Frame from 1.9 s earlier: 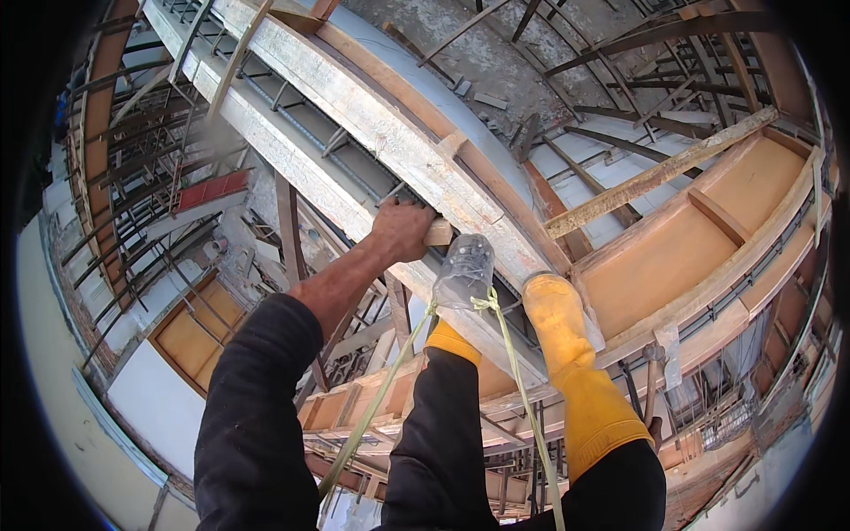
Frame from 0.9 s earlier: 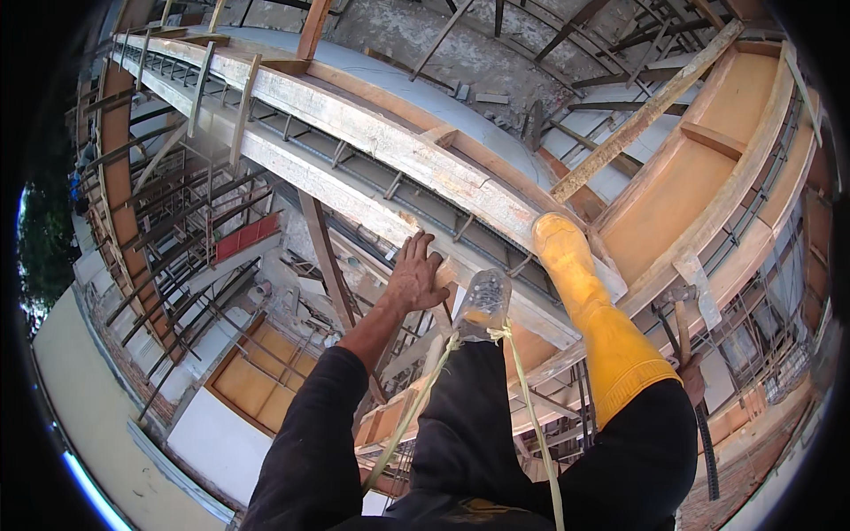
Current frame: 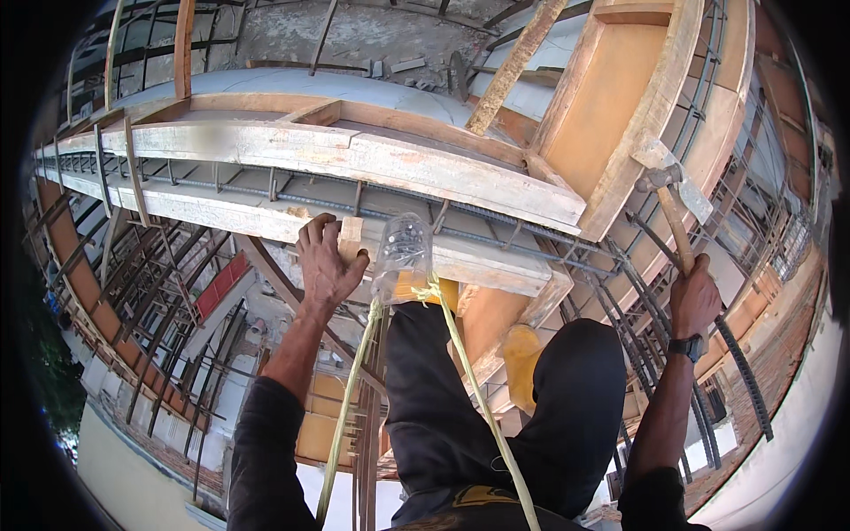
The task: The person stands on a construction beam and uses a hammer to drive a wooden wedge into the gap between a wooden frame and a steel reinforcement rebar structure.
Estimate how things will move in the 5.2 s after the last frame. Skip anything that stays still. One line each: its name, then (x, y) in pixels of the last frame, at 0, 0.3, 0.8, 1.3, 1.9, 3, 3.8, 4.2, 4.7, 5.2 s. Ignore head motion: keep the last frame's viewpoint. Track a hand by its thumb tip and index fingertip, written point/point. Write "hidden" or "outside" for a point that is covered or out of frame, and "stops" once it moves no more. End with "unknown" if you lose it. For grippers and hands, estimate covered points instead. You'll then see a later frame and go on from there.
short wooden block: (351, 240) (407, 183) (529, 238) (532, 237) (521, 231) (430, 208) (407, 198) (407, 201) (408, 200) (417, 190)
ball-peen hammer with wooden handle: (679, 232) (673, 232) (666, 241) (667, 240) (655, 250) (552, 211) (514, 232) (531, 231) (531, 234) (516, 265)
left hand: (358, 255)/(339, 223) (442, 201)/(412, 181) (542, 257)/(521, 226) (542, 248)/(517, 234) (531, 246)/(506, 223) (445, 216)/(418, 212) (417, 212)/(392, 205) (420, 213)/(395, 206) (418, 213)/(393, 205) (433, 208)/(408, 209)
right hand: (687, 271)/(696, 267) (684, 266)/(694, 265) (671, 263)/(685, 259) (672, 267)/(689, 262) (661, 266)/(673, 266) (552, 250)/(560, 234) (521, 263)/(525, 251) (525, 239)/(520, 243) (526, 259)/(530, 260) (520, 297)/(527, 273)

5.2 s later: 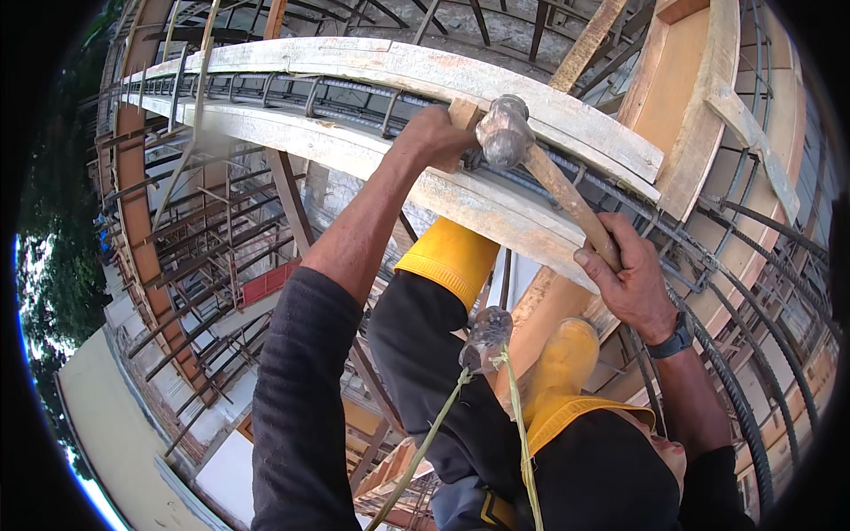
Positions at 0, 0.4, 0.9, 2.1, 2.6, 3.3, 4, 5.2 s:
short wooden block: (461, 122) (460, 116) (466, 112) (434, 122) (452, 121) (452, 124) (443, 132) (458, 133)
ball-peen hammer with wooden handle: (574, 206) (497, 310) (516, 237) (593, 208) (606, 200) (603, 171) (503, 124) (403, 77)
left hand: (477, 143)/(449, 148) (474, 131)/(443, 136) (479, 126)/(443, 132) (452, 119)/(426, 136) (457, 139)/(440, 113) (460, 140)/(436, 122) (456, 148)/(420, 126) (506, 93)/(480, 70)
right hand: (577, 256)/(590, 225) (523, 315)/(541, 291) (520, 252)/(544, 236) (592, 244)/(602, 242) (595, 238)/(602, 236) (589, 203)/(592, 217) (510, 141)/(531, 161) (391, 81)/(431, 74)

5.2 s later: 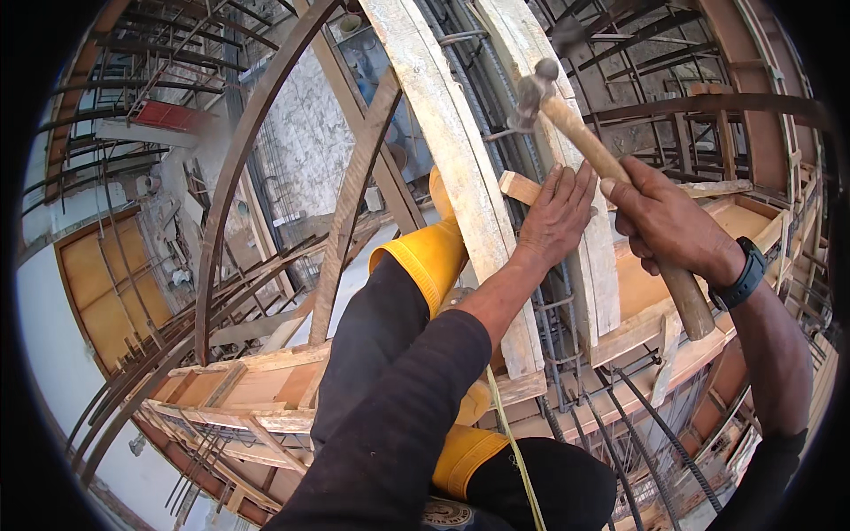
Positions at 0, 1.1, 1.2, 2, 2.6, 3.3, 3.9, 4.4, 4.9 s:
ball-peen hammer with wooden handle: (608, 170) (646, 136) (653, 123) (670, 225) (630, 230) (646, 163) (616, 195) (629, 163) (662, 180)
left hand: (585, 209)/(589, 178) (610, 214)/(593, 163) (610, 212)/(592, 160) (525, 218)/(528, 179) (528, 209)/(520, 173) (581, 209)/(585, 199) (584, 202)/(587, 188) (591, 197)/(595, 183) (590, 227)/(587, 195)
right hand: (613, 173)/(614, 185) (638, 139)/(640, 161) (641, 117)/(640, 141) (653, 224)/(647, 212) (617, 247)/(613, 240) (638, 163)/(631, 169) (612, 206)/(616, 199) (633, 178)/(633, 179) (653, 179)/(647, 185)

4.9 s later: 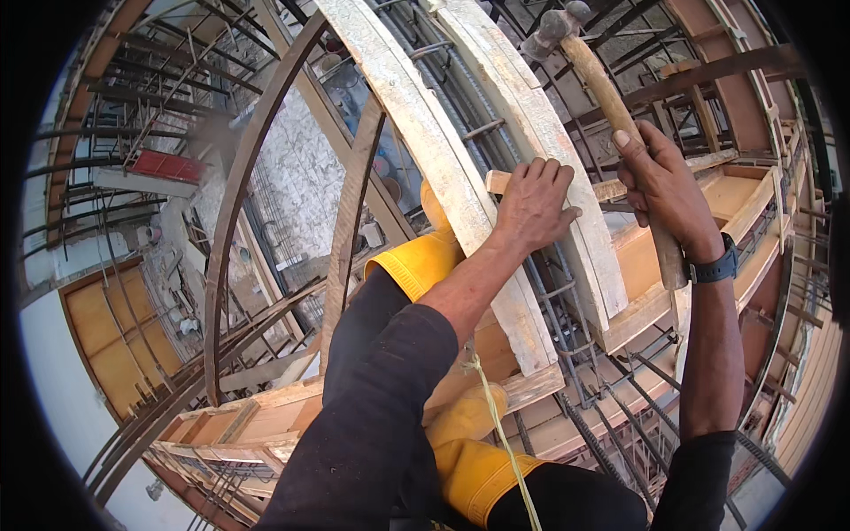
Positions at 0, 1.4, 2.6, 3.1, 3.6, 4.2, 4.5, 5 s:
short wooden block: (501, 183) (511, 183) (519, 187) stops
ball-peen hammer with wooden handle: (627, 137) (614, 228) (608, 305) (626, 243) (610, 279) (616, 259) (619, 243) (611, 271)
left hand: (576, 209)/(567, 179) (520, 203)/(507, 172) (511, 195)/(497, 173) (515, 198)/(506, 168) (518, 202)/(505, 170) (512, 185)/(505, 169) (511, 177)/(510, 167) (510, 176)/(507, 170)
right hand: (616, 136)/(615, 147) (590, 239)/(608, 237) (612, 311)/(638, 278) (617, 258)/(648, 241) (611, 298)/(638, 273) (617, 281)/(644, 262) (620, 260)/(651, 246) (616, 287)/(644, 258)

